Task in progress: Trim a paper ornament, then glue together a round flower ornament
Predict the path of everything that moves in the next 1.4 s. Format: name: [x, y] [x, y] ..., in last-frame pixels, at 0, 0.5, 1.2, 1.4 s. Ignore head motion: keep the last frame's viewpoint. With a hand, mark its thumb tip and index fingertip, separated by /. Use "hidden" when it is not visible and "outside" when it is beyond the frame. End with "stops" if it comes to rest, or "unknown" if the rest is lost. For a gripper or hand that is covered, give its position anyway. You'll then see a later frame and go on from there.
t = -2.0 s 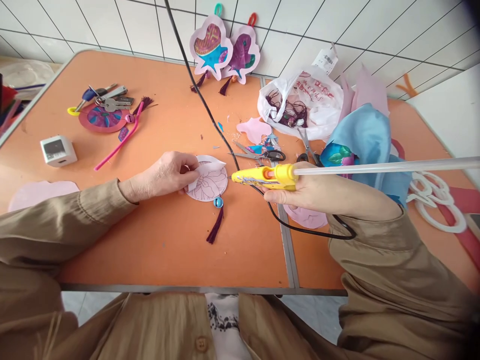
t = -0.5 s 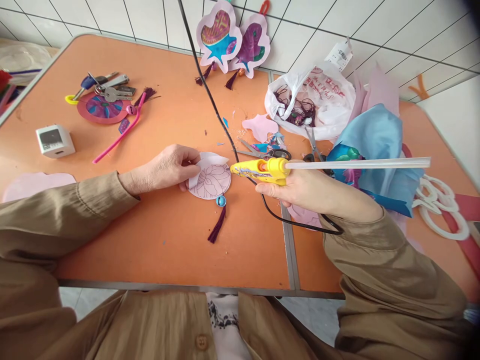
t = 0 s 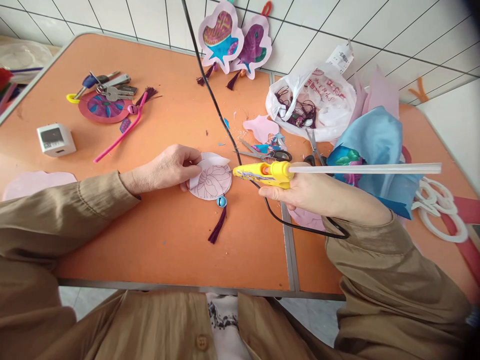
right hand: [256, 189]/[259, 190] [263, 198]/[249, 193] [256, 198]/[254, 198] [257, 199]/[263, 203]

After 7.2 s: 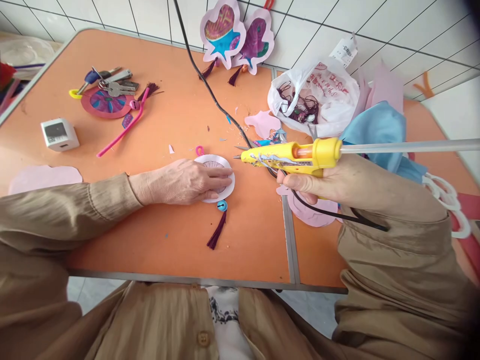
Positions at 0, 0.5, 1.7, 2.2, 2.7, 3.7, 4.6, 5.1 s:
yellow hot glue gun: [293, 156] [295, 158] hidden hidden [243, 192] [246, 193] [246, 193] [250, 193]
left hand: [218, 193]/[227, 188] [212, 203]/[231, 196] [210, 192]/[205, 194] [211, 183]/[199, 189] [213, 177]/[195, 186] [208, 179]/[192, 182] stops

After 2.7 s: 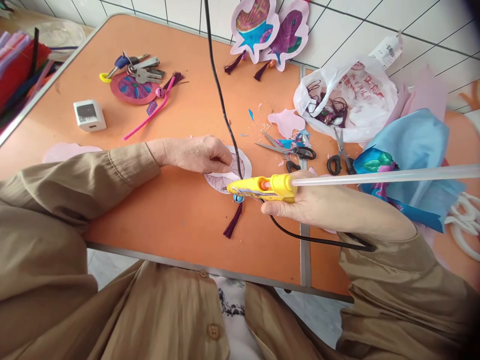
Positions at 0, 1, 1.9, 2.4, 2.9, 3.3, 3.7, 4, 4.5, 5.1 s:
yellow hot glue gun: [264, 187] [266, 189] [265, 189] [270, 189] [257, 185] [246, 181] stops

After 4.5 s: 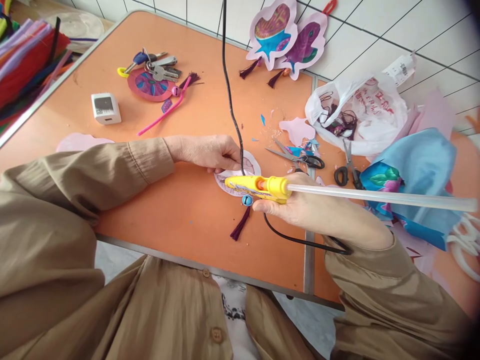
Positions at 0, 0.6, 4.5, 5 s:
yellow hot glue gun: [258, 187] [257, 187] hidden [333, 127]
left hand: [236, 168]/[229, 176] [236, 168]/[226, 176] [232, 144]/[215, 147] [229, 166]/[226, 159]

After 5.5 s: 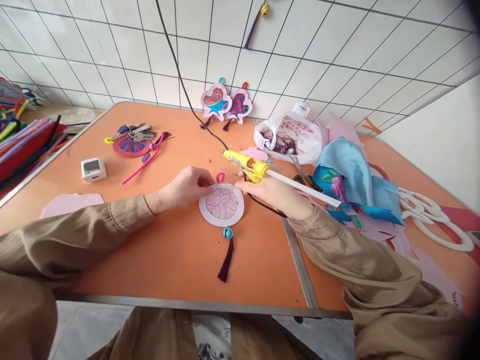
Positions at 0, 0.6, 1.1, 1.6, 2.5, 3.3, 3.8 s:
yellow hot glue gun: [260, 158] [262, 162] [266, 162] [270, 162] [292, 145] hidden hidden
round pink flower ornament with bell and tassel: [222, 204] [224, 191] [221, 193] [226, 189] [210, 211] stops
left hand: [214, 191]/[212, 191] [224, 182]/[222, 195] [222, 180]/[217, 193] [226, 200]/[224, 192] [206, 195]/[206, 190] [209, 197]/[211, 195] [212, 194]/[215, 196]

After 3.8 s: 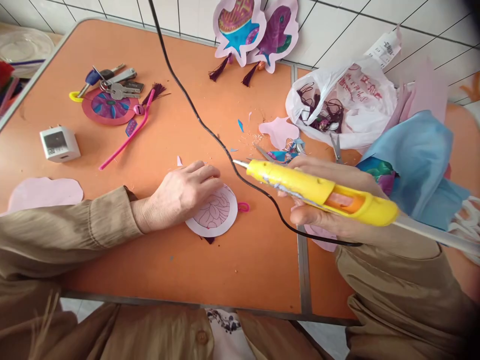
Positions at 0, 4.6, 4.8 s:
left hand: [215, 188]/[218, 187] [204, 168]/[202, 173] [211, 155]/[197, 179]

